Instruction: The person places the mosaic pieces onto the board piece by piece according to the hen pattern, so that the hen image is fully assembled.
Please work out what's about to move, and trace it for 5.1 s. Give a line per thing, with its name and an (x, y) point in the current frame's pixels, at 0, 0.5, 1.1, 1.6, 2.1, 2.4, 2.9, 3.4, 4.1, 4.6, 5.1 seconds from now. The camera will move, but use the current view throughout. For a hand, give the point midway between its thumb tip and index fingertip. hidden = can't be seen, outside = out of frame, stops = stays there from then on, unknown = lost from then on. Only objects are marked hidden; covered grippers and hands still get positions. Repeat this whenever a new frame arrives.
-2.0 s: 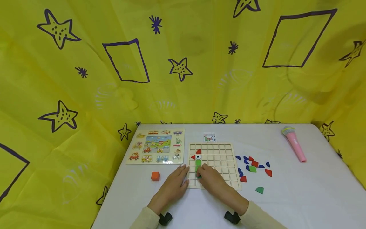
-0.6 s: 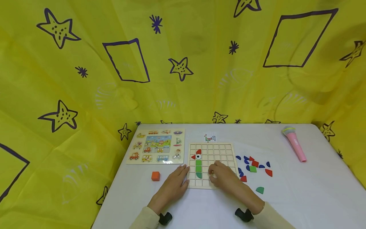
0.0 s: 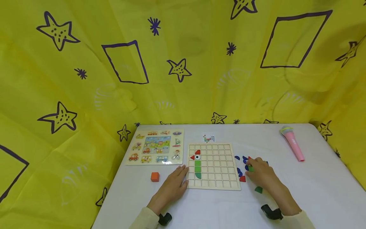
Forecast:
light green square piece: (251, 169) (252, 171) (252, 173) (243, 167) (221, 168) (210, 172) (205, 175) stops
right hand: (248, 170) (252, 173) (253, 176) (245, 168) (222, 170) (211, 174) (206, 178) (208, 179) (252, 183) (259, 188) (259, 187)

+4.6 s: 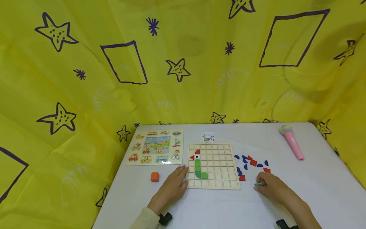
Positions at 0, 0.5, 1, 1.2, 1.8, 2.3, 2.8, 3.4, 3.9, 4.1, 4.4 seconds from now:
dark green quarter-circle piece: (258, 185) (258, 185) (257, 183) (258, 183) (248, 182) (225, 175) (212, 175) stops
right hand: (259, 187) (259, 186) (258, 185) (258, 185) (248, 184) (225, 177) (212, 178) (212, 179) (214, 176) (222, 171) (241, 165)

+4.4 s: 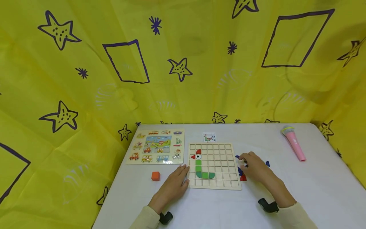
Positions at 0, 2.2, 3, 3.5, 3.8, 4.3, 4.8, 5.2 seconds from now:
red quarter-circle piece: hidden (257, 176) (254, 174) (251, 172) (230, 166) (206, 168) stops
right hand: (243, 165) (258, 178) (255, 177) (253, 175) (232, 169) (207, 171) stops

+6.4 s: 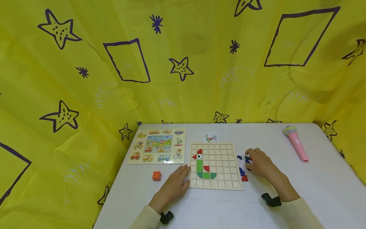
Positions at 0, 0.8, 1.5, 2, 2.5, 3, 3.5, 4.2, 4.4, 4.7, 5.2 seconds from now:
red square piece: (255, 163) (253, 164) (227, 165) (215, 168) stops
right hand: (248, 161) (257, 166) (229, 167) (216, 172) (215, 171) (222, 164) (247, 165) (248, 181) (250, 183) stops

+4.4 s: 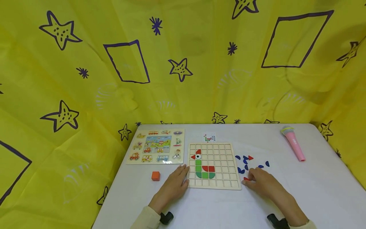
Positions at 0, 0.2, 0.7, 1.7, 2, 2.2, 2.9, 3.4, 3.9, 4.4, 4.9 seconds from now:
red quarter-circle piece: (246, 179) (247, 180) (248, 180) (225, 170) (219, 168) stops
right hand: (248, 182) (247, 181) (248, 184) (225, 173) (220, 173) (219, 172) (219, 171) (220, 171) (222, 168) (248, 157) (254, 161)

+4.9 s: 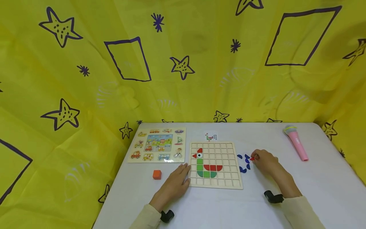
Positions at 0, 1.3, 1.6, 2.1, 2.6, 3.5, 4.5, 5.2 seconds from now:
small red triangle piece: (252, 159) (253, 164) (250, 161) (234, 161) (250, 170) (255, 175) (209, 179) (206, 182)
right hand: (256, 160) (257, 166) (253, 163) (237, 164) (252, 174) (258, 177) (213, 180) (210, 183)

